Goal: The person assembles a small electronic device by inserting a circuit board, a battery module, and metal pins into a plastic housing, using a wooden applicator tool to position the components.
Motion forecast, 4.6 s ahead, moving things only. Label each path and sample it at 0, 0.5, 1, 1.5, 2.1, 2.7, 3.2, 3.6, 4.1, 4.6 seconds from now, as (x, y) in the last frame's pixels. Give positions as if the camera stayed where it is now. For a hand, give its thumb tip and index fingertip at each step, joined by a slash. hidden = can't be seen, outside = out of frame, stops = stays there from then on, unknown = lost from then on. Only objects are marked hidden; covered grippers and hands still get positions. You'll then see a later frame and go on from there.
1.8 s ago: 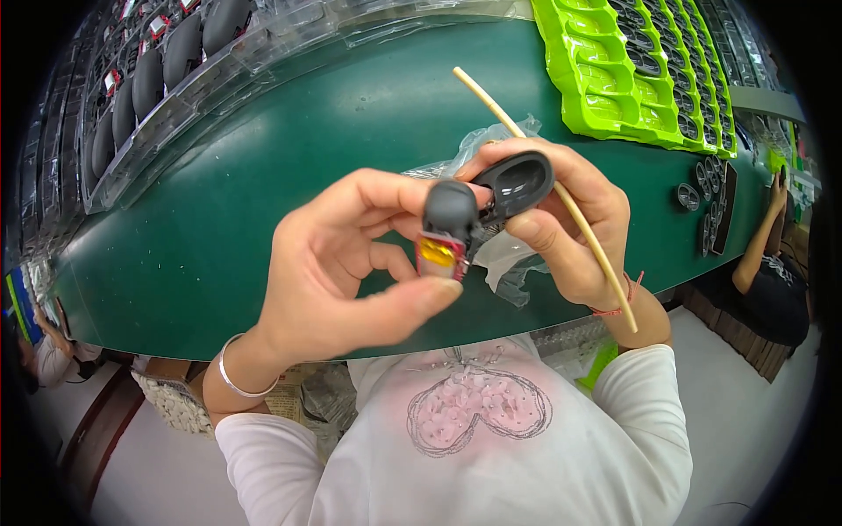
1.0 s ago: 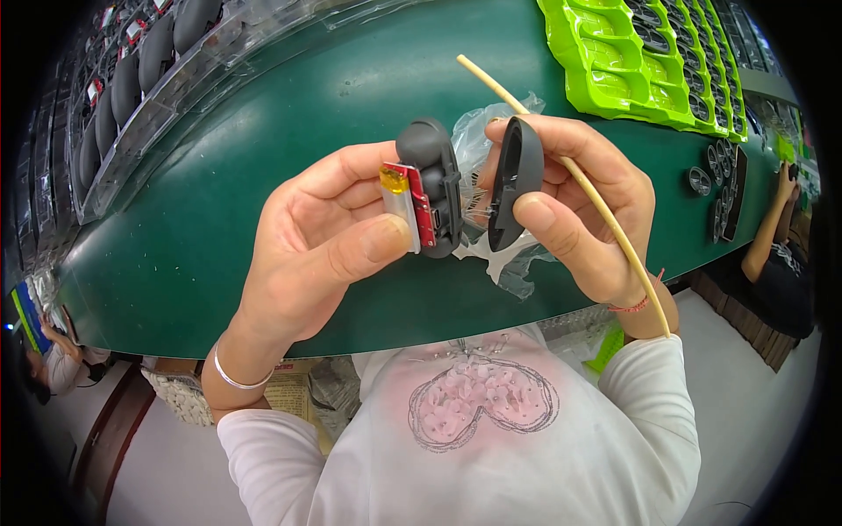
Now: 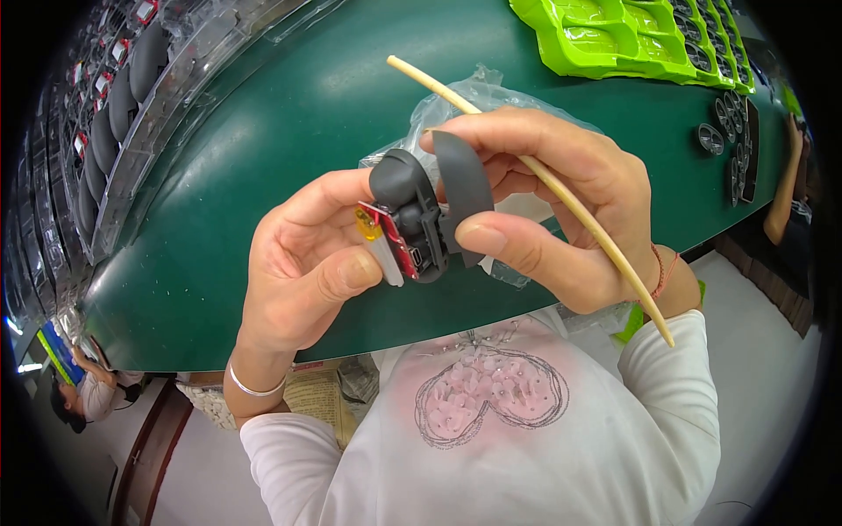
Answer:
wooden applicator stick: (555, 185) (556, 192) (553, 196) (535, 197) (540, 237) (510, 137) (538, 178) (531, 164) (577, 182) (573, 185)
black housing with red circuit board and battery: (403, 218) (400, 227) (404, 233) (402, 236) (422, 290) (354, 223) (352, 221) (361, 220) (384, 237) (392, 244)
dark gray oval lid: (464, 192) (461, 200) (459, 202) (445, 198) (429, 258) (358, 184) (353, 181) (360, 181) (384, 200) (394, 207)
thin metal pin: hidden hidden hidden hidden hidden hidden hidden (430, 248) (448, 216) (436, 220)
left hand: (367, 264)/(402, 171) (378, 319)/(391, 176) (393, 313)/(394, 184) (407, 300)/(384, 219) (445, 329)/(411, 236) (400, 269)/(330, 159) (399, 264)/(325, 160) (405, 261)/(336, 165) (435, 291)/(362, 178) (441, 306)/(371, 185)
right hand: (472, 240)/(443, 139) (476, 249)/(448, 152) (467, 256)/(443, 155) (465, 255)/(426, 159) (452, 277)/(441, 230) (491, 180)/(494, 166) (476, 237)/(486, 220) (460, 251)/(464, 230) (477, 227)/(487, 194) (462, 245)/(474, 213)

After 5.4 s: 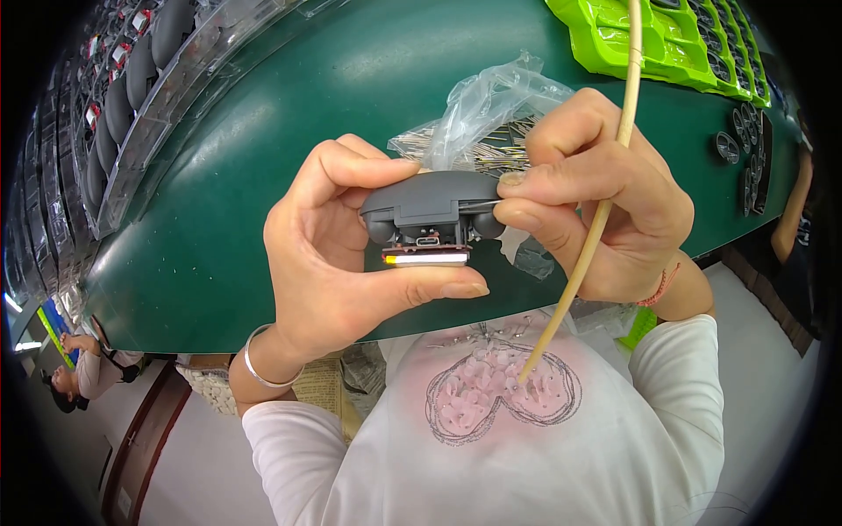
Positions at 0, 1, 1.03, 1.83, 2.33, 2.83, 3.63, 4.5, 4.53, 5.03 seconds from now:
wooden applicator stick: (614, 178) (641, 97) (639, 89) (582, 113) (578, 107) (580, 121) (582, 119) (577, 118) stops
black housing with red circuit board and battery: (429, 233) (408, 227) (403, 225) (356, 218) (363, 218) (381, 219) (403, 234) stops
dark gray oval lid: (432, 193) (404, 184) (399, 182) (344, 168) (351, 171) (370, 176) (387, 185) stops
thin metal pin: (479, 204) (462, 183) (457, 180) (412, 153) (434, 154) (434, 171) (473, 176) stops
left hand: (476, 306)/(410, 173) (461, 278)/(377, 167) (458, 277)/(373, 168) (423, 276)/(318, 154) (428, 281)/(326, 158) (431, 263)/(344, 162) (438, 266)/(338, 174) stops
right hand: (499, 228)/(518, 197) (735, 146)/(600, 51) (720, 111)/(606, 53) (650, 97)/(603, 86) (648, 96)/(598, 82) (634, 111)/(586, 106) (617, 95)/(580, 96) (615, 91)/(572, 100) (615, 88)/(569, 98) (617, 76)/(567, 94)

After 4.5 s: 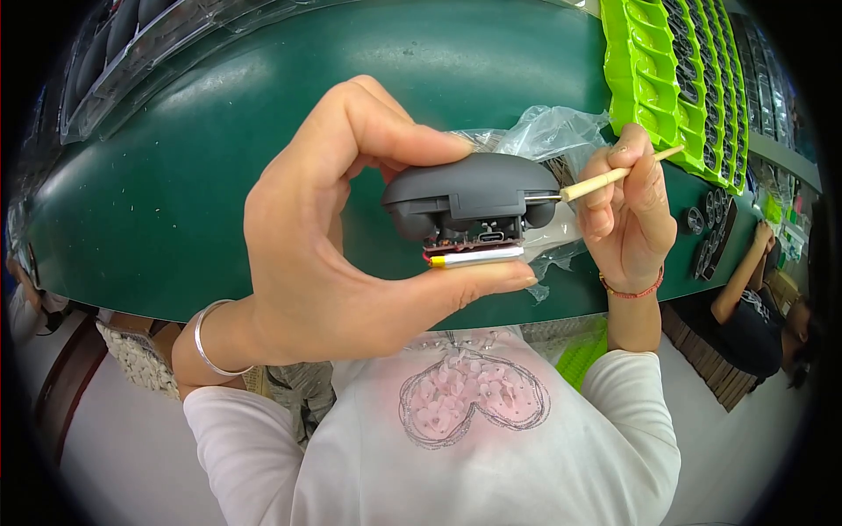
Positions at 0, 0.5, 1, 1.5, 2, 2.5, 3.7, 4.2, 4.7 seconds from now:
wooden applicator stick: (621, 174) (620, 169) (617, 171) (617, 177) (615, 187) (657, 169) (637, 208) (651, 177) (614, 212)
dark gray oval lid: (471, 179) (469, 177) (465, 177) (464, 184) (478, 197) (490, 191) (477, 203) (483, 188) (483, 193)
left hand: (484, 272)/(444, 156) (479, 271)/(440, 151) (474, 268)/(439, 151) (469, 266)/(440, 157) (475, 271)/(463, 162) (487, 323)/(481, 158) (479, 281)/(463, 174) (501, 302)/(460, 165) (471, 262)/(470, 165)
right hand: (653, 161)/(623, 157) (657, 152)/(622, 153) (652, 150)/(621, 154) (647, 166)/(618, 166) (634, 174)/(610, 174) (688, 155)/(666, 150) (660, 198)/(631, 195) (684, 174)/(641, 163) (582, 227)/(548, 158)

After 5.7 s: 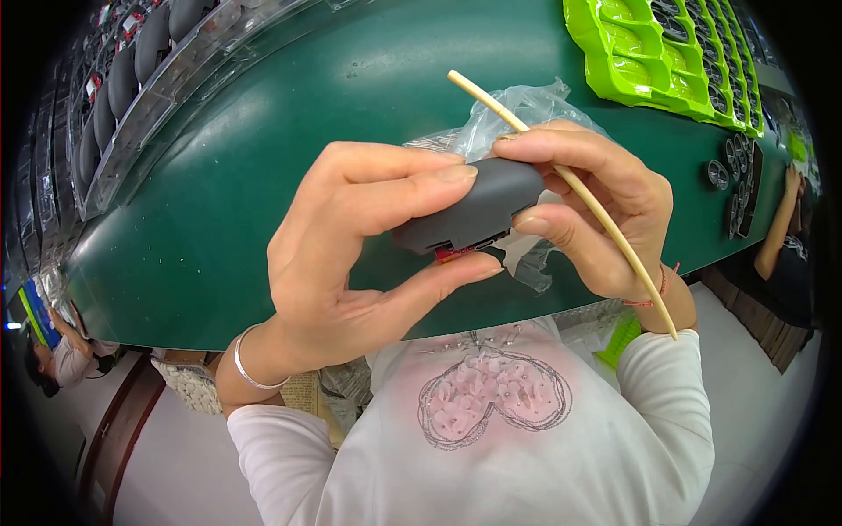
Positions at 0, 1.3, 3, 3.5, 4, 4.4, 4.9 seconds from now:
wooden applicator stick: (584, 193) (576, 215) (577, 207) (577, 204) (587, 209) (581, 211) (568, 198)
black housing with red circuit board and battery: (468, 243) (476, 245) (478, 236) (477, 225) (492, 227) (491, 218) (495, 208)
dark gray oval lid: (471, 204) (471, 202) (477, 195) (476, 186) (478, 190) (473, 183) (468, 195)
left hand: (464, 268)/(454, 176) (453, 252)/(449, 175) (464, 249)/(452, 170) (468, 255)/(445, 164) (447, 244)/(424, 172) (434, 228)/(412, 154) (464, 249)/(471, 144)
right hand: (524, 230)/(509, 147) (502, 253)/(483, 142) (501, 249)/(484, 137) (500, 243)/(483, 137) (500, 250)/(485, 139) (499, 243)/(487, 133) (506, 239)/(503, 128)

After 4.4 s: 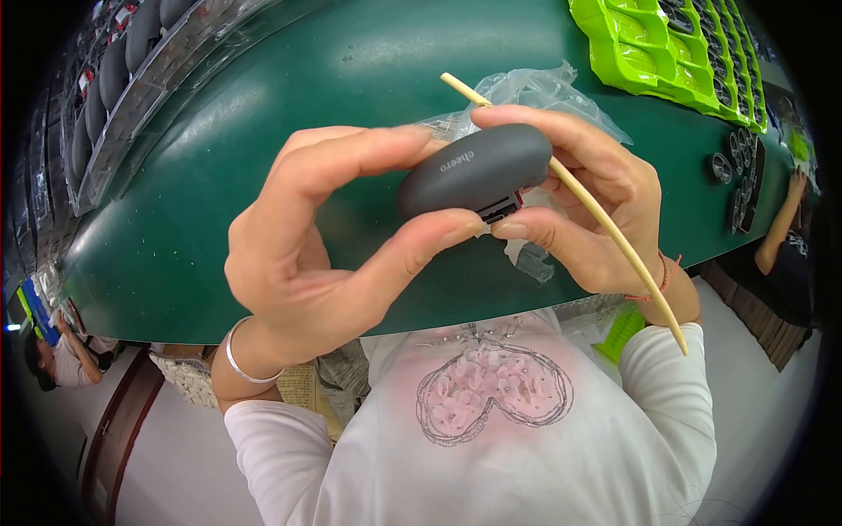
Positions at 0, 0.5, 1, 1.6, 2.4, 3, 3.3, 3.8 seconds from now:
wooden applicator stick: (589, 201) (577, 188) (625, 177) (610, 185) (608, 180) (625, 177) (623, 167) (614, 161)
dark gray oval lid: (475, 171) (470, 183) hidden outside outside outside outside hidden
black housing with red circuit board and battery: hidden outside outside outside (473, 141) (501, 174) stops
left hand: (433, 218)/(410, 139) (466, 240)/(474, 128) unknown
right hand: (502, 234)/(490, 119) (510, 230)/(508, 112) (559, 176)/(559, 77) (546, 178)/(539, 94) (527, 196)/(532, 93) (550, 173)/(536, 113) (554, 172)/(539, 116) (549, 167)/(532, 113)

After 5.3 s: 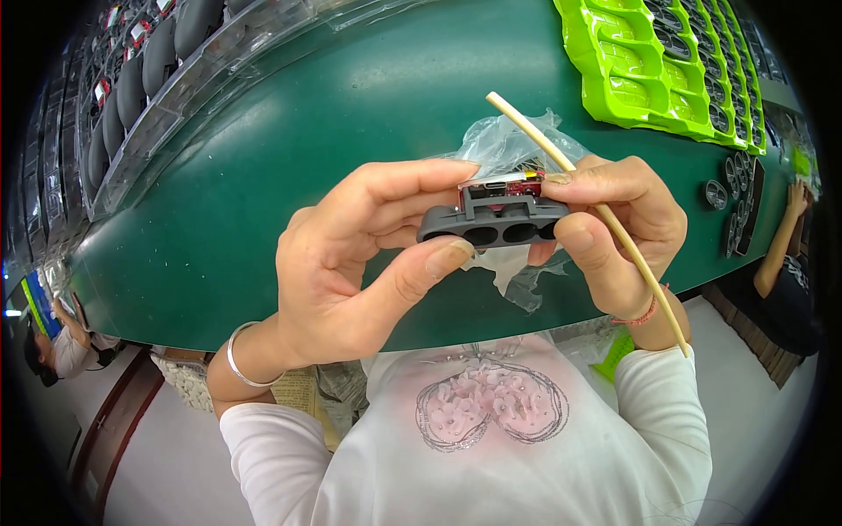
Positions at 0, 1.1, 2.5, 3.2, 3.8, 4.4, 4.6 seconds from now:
wooden applicator stick: (608, 214) (604, 206) (599, 197) (600, 197) (596, 191) (602, 197) (596, 199)
left hand: (459, 246)/(460, 166) (467, 270)/(463, 182) (462, 268)/(447, 188) (464, 271)/(461, 187) (442, 238)/(460, 190) (438, 242)/(439, 176) (447, 232)/(445, 170)
right hand: (572, 229)/(558, 183) (579, 222)/(555, 177) (570, 214)/(539, 154) (575, 209)/(537, 154) (552, 207)/(540, 146) (549, 208)/(548, 157) (541, 212)/(539, 162)

